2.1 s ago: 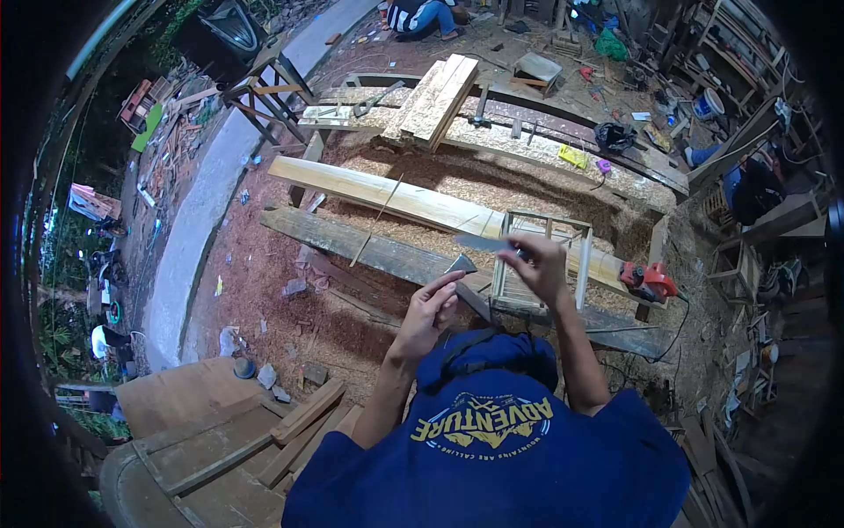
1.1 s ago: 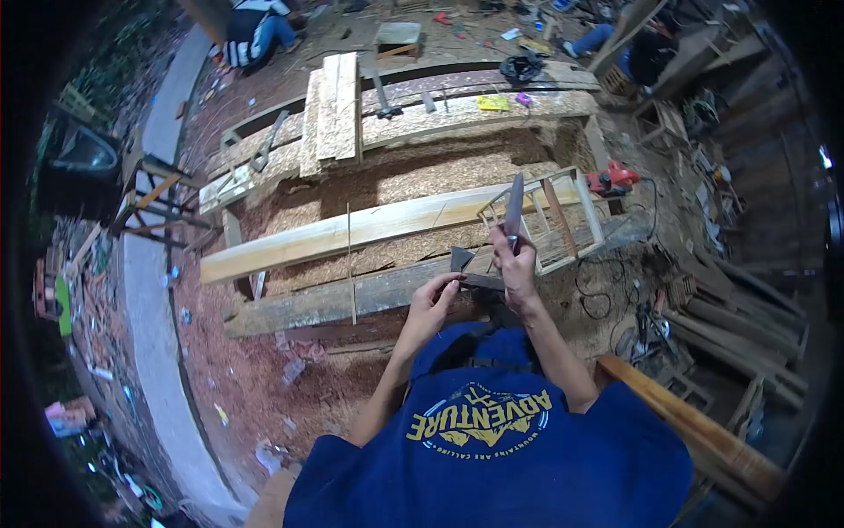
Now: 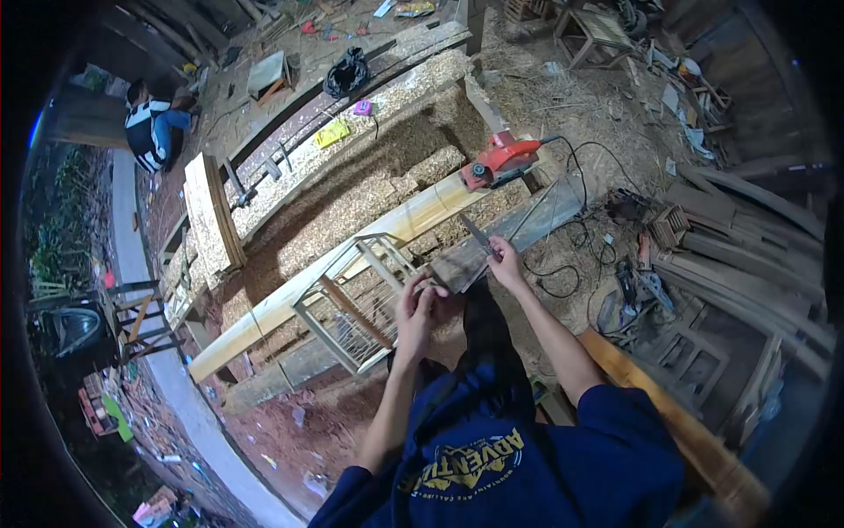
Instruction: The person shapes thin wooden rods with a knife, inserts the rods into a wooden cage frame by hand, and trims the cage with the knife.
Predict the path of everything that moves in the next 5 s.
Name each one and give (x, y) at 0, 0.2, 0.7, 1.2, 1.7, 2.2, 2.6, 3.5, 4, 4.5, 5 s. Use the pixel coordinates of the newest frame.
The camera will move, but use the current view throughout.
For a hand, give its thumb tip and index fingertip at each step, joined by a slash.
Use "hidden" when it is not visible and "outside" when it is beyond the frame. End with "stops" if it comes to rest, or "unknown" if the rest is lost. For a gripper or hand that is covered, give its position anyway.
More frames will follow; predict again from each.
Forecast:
knife with dark handle: (480, 238) (478, 228) (470, 216) (462, 223) (453, 231) stops
thin wooden rod: (437, 284) (462, 259) (454, 247) (445, 256) (358, 353) (315, 346) (346, 302) (345, 289) stops
left hand: (430, 286)/(430, 274) (458, 255)/(458, 248) (450, 244)/(450, 240) (456, 274)/(458, 264) (375, 363)/(380, 353) (326, 376)/(331, 365) (340, 319)/(328, 312) (343, 308)/(333, 305) stops
right hand: (489, 254)/(489, 236) (489, 245)/(486, 227) (480, 232)/(481, 209) (426, 220)/(416, 217) (319, 334)/(310, 322) (313, 331)/(309, 322) (368, 292)/(367, 284) (365, 282)/(360, 277) stops

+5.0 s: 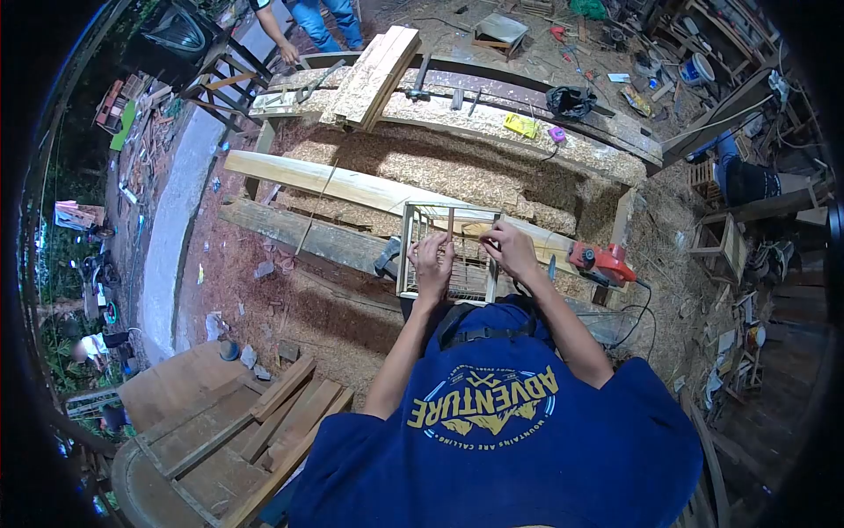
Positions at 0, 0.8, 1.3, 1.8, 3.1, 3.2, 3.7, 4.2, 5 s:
thin wooden rod: (467, 235) (463, 235) (457, 232) (455, 232) (454, 232) stops
right hand: (484, 244)/(485, 239) (475, 243)/(477, 239) (465, 240)/(467, 237) (460, 238)/(463, 236) (463, 237)/(466, 234) (462, 237)/(466, 234) (451, 234)/(453, 229) (464, 236)/(468, 233) (463, 233)/(460, 229)

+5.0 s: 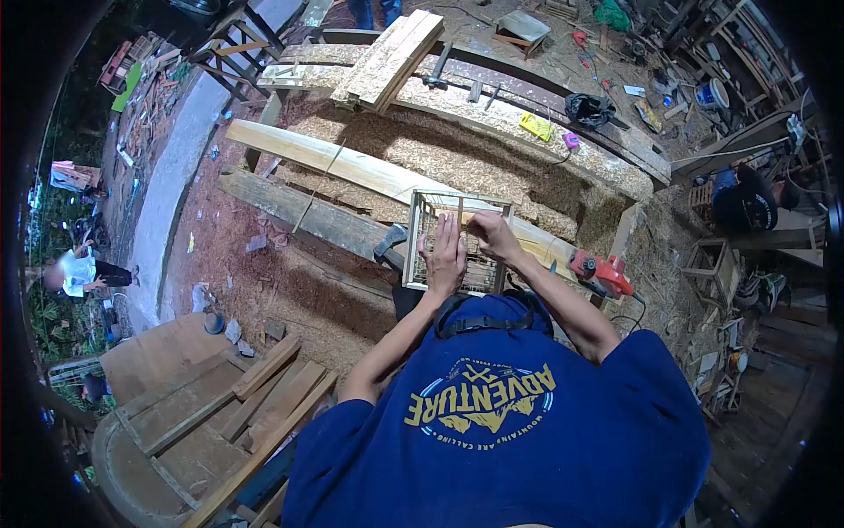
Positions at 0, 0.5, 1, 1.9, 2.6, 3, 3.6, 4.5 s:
thin wooden rod: (466, 223) (460, 225) (436, 219) stops
left hand: (459, 243)/(454, 218) (456, 244)/(449, 220) (414, 237)/(405, 217) stops
right hand: (476, 231)/(473, 227) (468, 230)/(467, 224) (429, 228)/(428, 223) (436, 229)/(434, 230) (431, 228)/(430, 230) (437, 229)/(426, 228) (425, 226)/(428, 228) (434, 233)/(433, 229)

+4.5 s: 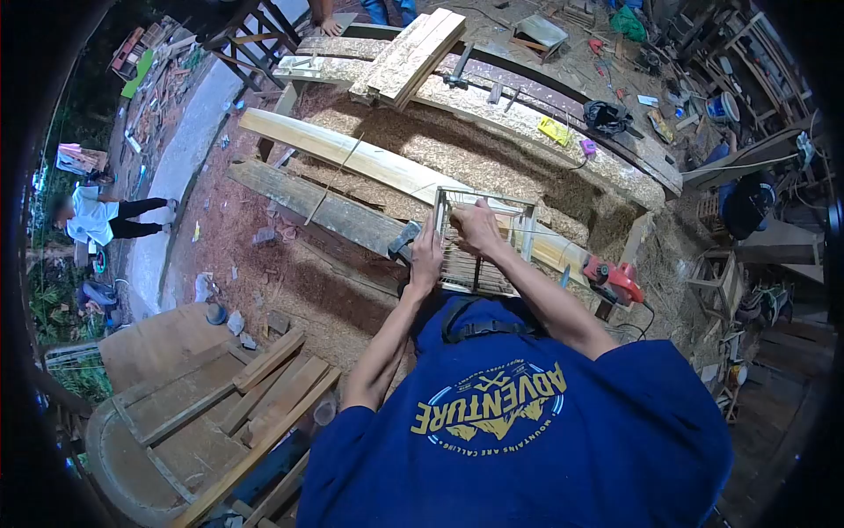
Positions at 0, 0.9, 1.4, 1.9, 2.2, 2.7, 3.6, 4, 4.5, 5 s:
thin wooden rod: (456, 218) (453, 217) (454, 221) (451, 218) (461, 215) (521, 225) (531, 232) stops
left hand: (436, 234)/(429, 213) (436, 235)/(429, 214) (437, 235)/(429, 214) (439, 235)/(429, 214) (438, 235)/(427, 213) (508, 237)/(513, 223) (528, 236)/(528, 233) stops
right hand: (458, 231)/(457, 226) (457, 227)/(453, 227) (453, 228)/(449, 225) (450, 225)/(448, 224) (462, 230)/(460, 219) (536, 235)/(539, 228) (534, 238)/(537, 232) stops

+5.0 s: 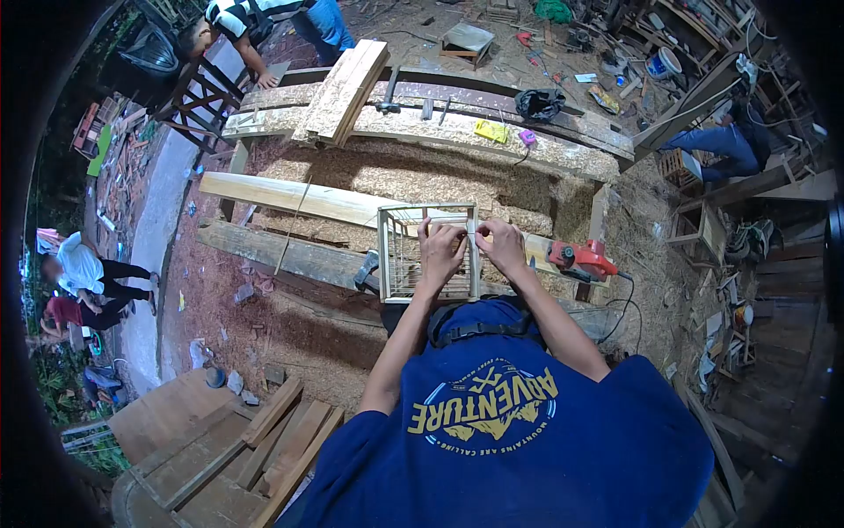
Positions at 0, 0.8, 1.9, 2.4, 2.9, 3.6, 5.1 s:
thin wooden rod: (470, 232) (468, 233) (465, 227) (463, 225) (442, 227) (463, 236) hidden
left hand: (467, 239)/(465, 232) (466, 238)/(465, 234) (463, 243)/(466, 237) (463, 245)/(465, 238) (467, 241)/(466, 238) (453, 242)/(464, 231) (520, 286)/(522, 280)
right hand: (475, 236)/(480, 234) (470, 235)/(478, 234) (477, 233)/(477, 231) (476, 231)/(474, 228) (449, 223)/(449, 219) (475, 254)/(484, 233) (524, 292)/(533, 286)

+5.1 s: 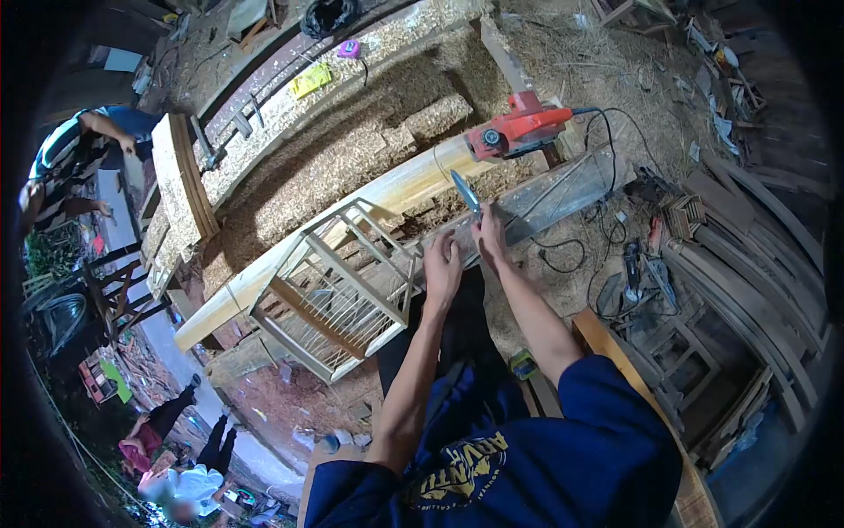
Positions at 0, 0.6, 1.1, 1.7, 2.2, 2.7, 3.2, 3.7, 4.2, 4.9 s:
knife with dark handle: (468, 197) (354, 346) (335, 327) (321, 312) (339, 312) (314, 302) (344, 297) (309, 304) (347, 297) (309, 312)
left hand: (454, 242)/(451, 230) (299, 319)/(292, 306) (311, 293)/(308, 291) (317, 296)/(313, 292) (314, 300)/(313, 297) (315, 296)/(313, 296) (313, 299)/(312, 298) (313, 299)/(311, 301) (302, 297)/(298, 290) (314, 297)/(314, 285)
right hand: (475, 220)/(480, 205) (353, 355)/(367, 339) (350, 352)/(365, 342) (341, 333)/(354, 321) (358, 325)/(373, 309) (338, 316)/(348, 306) (369, 316)/(382, 304) (328, 319)/(343, 303) (367, 312)/(378, 301) (340, 326)/(352, 314)

